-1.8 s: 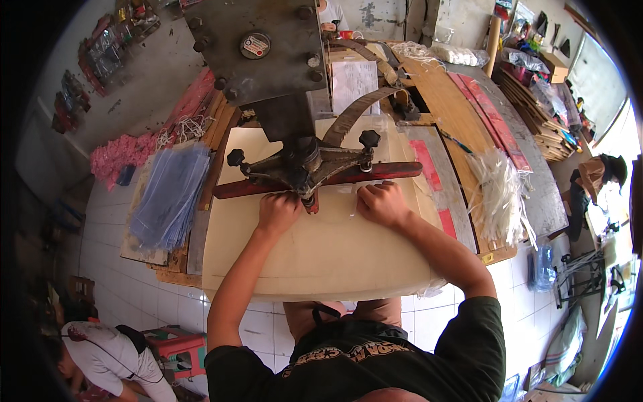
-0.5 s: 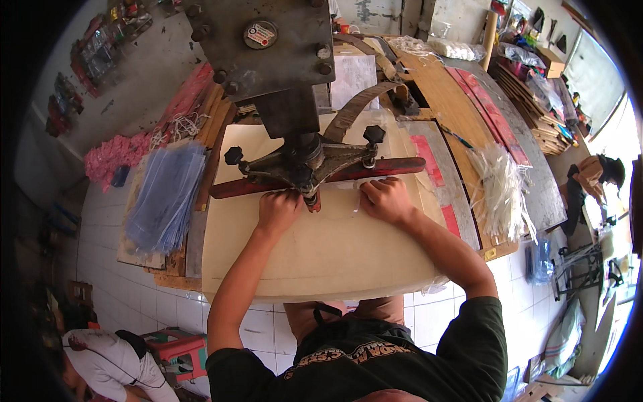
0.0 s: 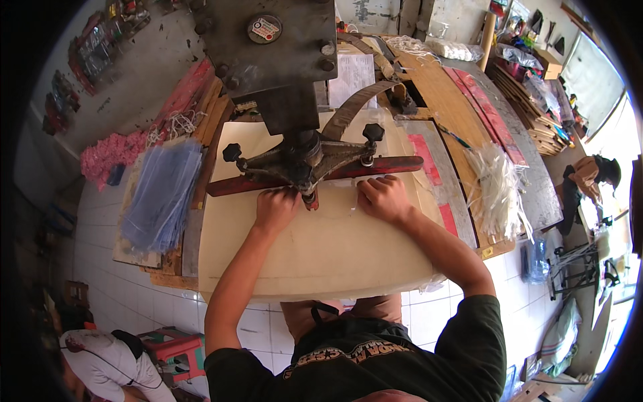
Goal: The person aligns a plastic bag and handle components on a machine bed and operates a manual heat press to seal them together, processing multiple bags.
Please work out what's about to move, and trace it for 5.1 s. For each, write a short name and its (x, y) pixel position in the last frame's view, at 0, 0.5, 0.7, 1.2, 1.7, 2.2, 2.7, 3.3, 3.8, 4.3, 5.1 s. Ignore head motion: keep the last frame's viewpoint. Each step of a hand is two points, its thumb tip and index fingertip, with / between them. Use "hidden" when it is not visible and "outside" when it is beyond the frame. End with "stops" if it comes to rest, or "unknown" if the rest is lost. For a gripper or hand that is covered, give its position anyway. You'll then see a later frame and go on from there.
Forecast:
clear plastic bag with handles: (333, 201) (331, 196) (335, 202) (326, 215) (328, 242) (311, 253) (311, 225) (316, 238) (327, 235) (327, 262) (335, 255)
left hand: (295, 195)/(290, 199) (298, 193)/(294, 195) (304, 196)/(299, 199) (300, 243)/(302, 240) (263, 218)/(258, 215) (237, 202)/(243, 192) (238, 182)/(237, 155) (237, 181)/(246, 159) (266, 258)/(223, 183) (262, 260)/(225, 227) (251, 243)/(252, 237)
right hand: (362, 192)/(367, 191) (361, 190)/(364, 189) (365, 189)/(372, 194) (373, 238)/(379, 241) (400, 220)/(401, 220) (405, 158)/(406, 156) (379, 149)/(380, 156) (390, 171)/(386, 170) (407, 175)/(401, 173) (433, 259)/(436, 172) (418, 199)/(412, 168)

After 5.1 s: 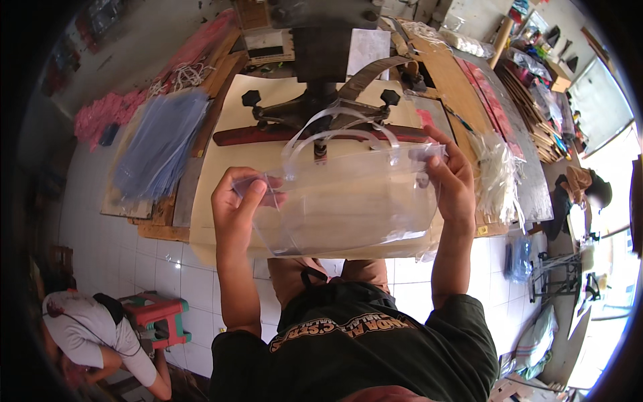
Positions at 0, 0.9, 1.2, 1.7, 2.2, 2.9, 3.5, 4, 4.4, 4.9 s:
clear plastic bag with handles: (347, 201) (344, 215) (338, 222) (341, 231) (343, 250) (380, 250) (495, 291) (437, 296) (423, 297) (418, 266)
left hand: (261, 181)/(261, 176) (259, 182)/(258, 181) (278, 206)/(281, 197) (286, 218)/(287, 214) (306, 253)/(324, 193) (357, 242)/(364, 234) (474, 315)/(491, 288) (411, 245)/(433, 214) (406, 241)/(428, 215) (406, 237)/(428, 211)
right hand: (431, 157)/(425, 131) (421, 164)/(420, 157) (397, 199)/(390, 189) (401, 198)/(396, 195) (402, 234)/(395, 229) (416, 293)/(410, 257) (442, 287)/(436, 271) (447, 327)/(441, 328) (438, 282)/(438, 280) (437, 279)/(433, 279)

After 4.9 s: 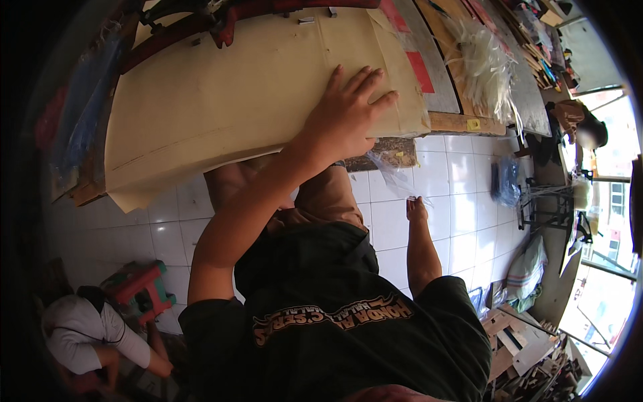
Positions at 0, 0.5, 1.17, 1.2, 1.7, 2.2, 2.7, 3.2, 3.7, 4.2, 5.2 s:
clear plastic bag with handles: (398, 181) (405, 176) (386, 162) stops
clear plastic bag without handles: hidden hidden hidden hidden hidden hidden (90, 92) (91, 89) (77, 95) (87, 87) (69, 98)
left hand: (370, 132)/(398, 94) (372, 133)/(398, 94) (371, 135)/(398, 96) (372, 135)/(399, 95) (382, 141)/(401, 98) (209, 115)/(204, 99) (81, 141)/(81, 128) (79, 136)/(80, 130) (64, 142)/(72, 141) (62, 130)/(66, 131) (70, 139)/(72, 135)
right hand: (421, 196)/(417, 196) (428, 168)/(424, 165) (413, 206)/(409, 207) (411, 209)/(407, 210) (426, 177)/(431, 174) (337, 121)/(330, 112) (299, 130)/(290, 119) (298, 126)/(292, 120) (302, 123)/(295, 116) stops

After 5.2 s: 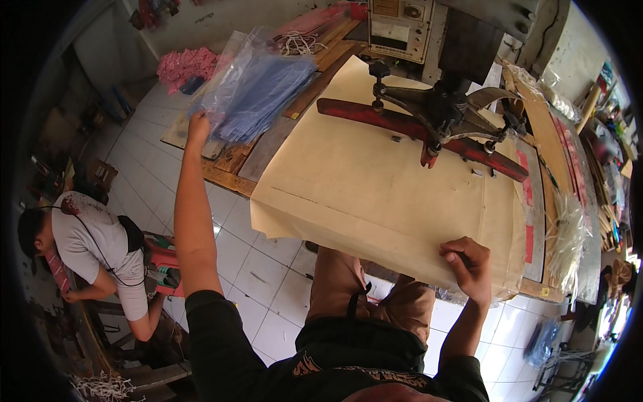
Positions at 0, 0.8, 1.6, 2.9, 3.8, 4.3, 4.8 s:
clear plastic bag without handles: (231, 76) (251, 83) (261, 87) (251, 81) (214, 71) (161, 31) (333, 173)
left hand: (213, 111)/(216, 110) (209, 116)/(211, 106) (226, 108)/(219, 102) (251, 86)/(237, 93) (211, 89)/(216, 89) (171, 60)/(167, 58) (344, 213)/(322, 184)
right hand: (447, 254)/(445, 248) (447, 253)/(445, 248) (448, 254)/(446, 248) (454, 258)/(452, 252) (452, 255)/(450, 249) (446, 257)/(444, 251) (378, 195)/(379, 168)

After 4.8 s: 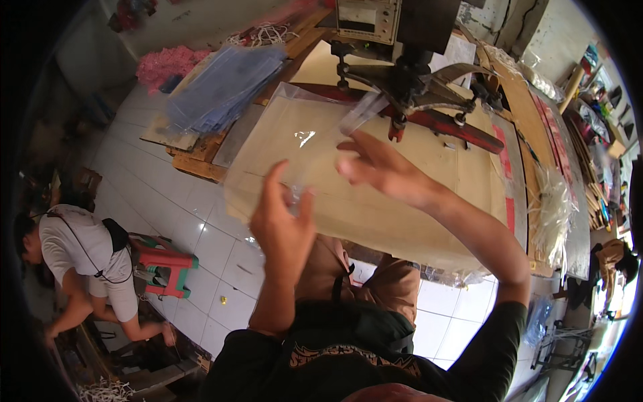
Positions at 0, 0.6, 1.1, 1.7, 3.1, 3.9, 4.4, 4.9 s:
clear plastic bag without handles: (296, 151) (384, 199) (408, 213) (401, 220) (409, 214) (407, 222) (401, 230) (400, 227)
left hand: (310, 190)/(286, 162) (301, 179)/(267, 154) (353, 161)/(351, 149) (347, 170)/(335, 146) (346, 175)/(334, 150) (353, 184)/(356, 157) (358, 204)/(363, 176) (359, 198)/(365, 177)
right hand: (341, 168)/(345, 145) (455, 217)/(445, 203) (484, 199)/(487, 189) (477, 211)/(486, 197) (490, 213)/(500, 203) (477, 219)/(492, 195) (456, 231)/(459, 211) (449, 227)/(452, 210)

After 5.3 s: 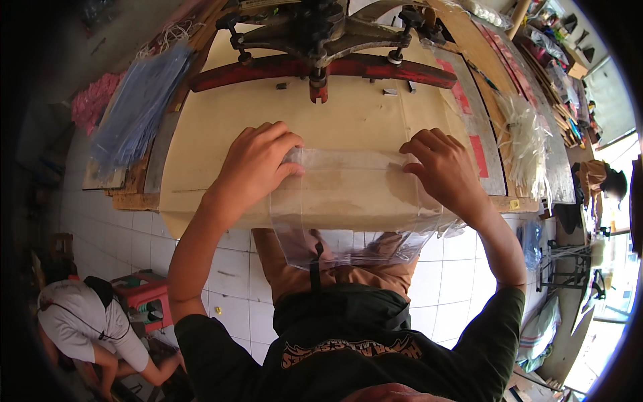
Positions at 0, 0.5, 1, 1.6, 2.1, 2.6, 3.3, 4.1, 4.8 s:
clear plastic bag without handles: (352, 203) (352, 198) (355, 198) (357, 200) (360, 200) (361, 199) (358, 195) (349, 188) (348, 190)
left hand: (300, 170)/(298, 146) (297, 172)/(297, 149) (293, 174)/(303, 158) (289, 190)/(299, 182) (288, 191)/(300, 179) (287, 186)/(300, 173) (289, 192)/(296, 172) (285, 200)/(288, 179) (285, 204)/(287, 184)
right hand: (409, 167)/(409, 152) (409, 167)/(407, 154) (421, 180)/(421, 175) (432, 193)/(421, 174) (434, 194)/(430, 185) (431, 200)/(432, 194) (434, 197)/(433, 190) (434, 199)/(431, 191) (427, 234)/(430, 198)

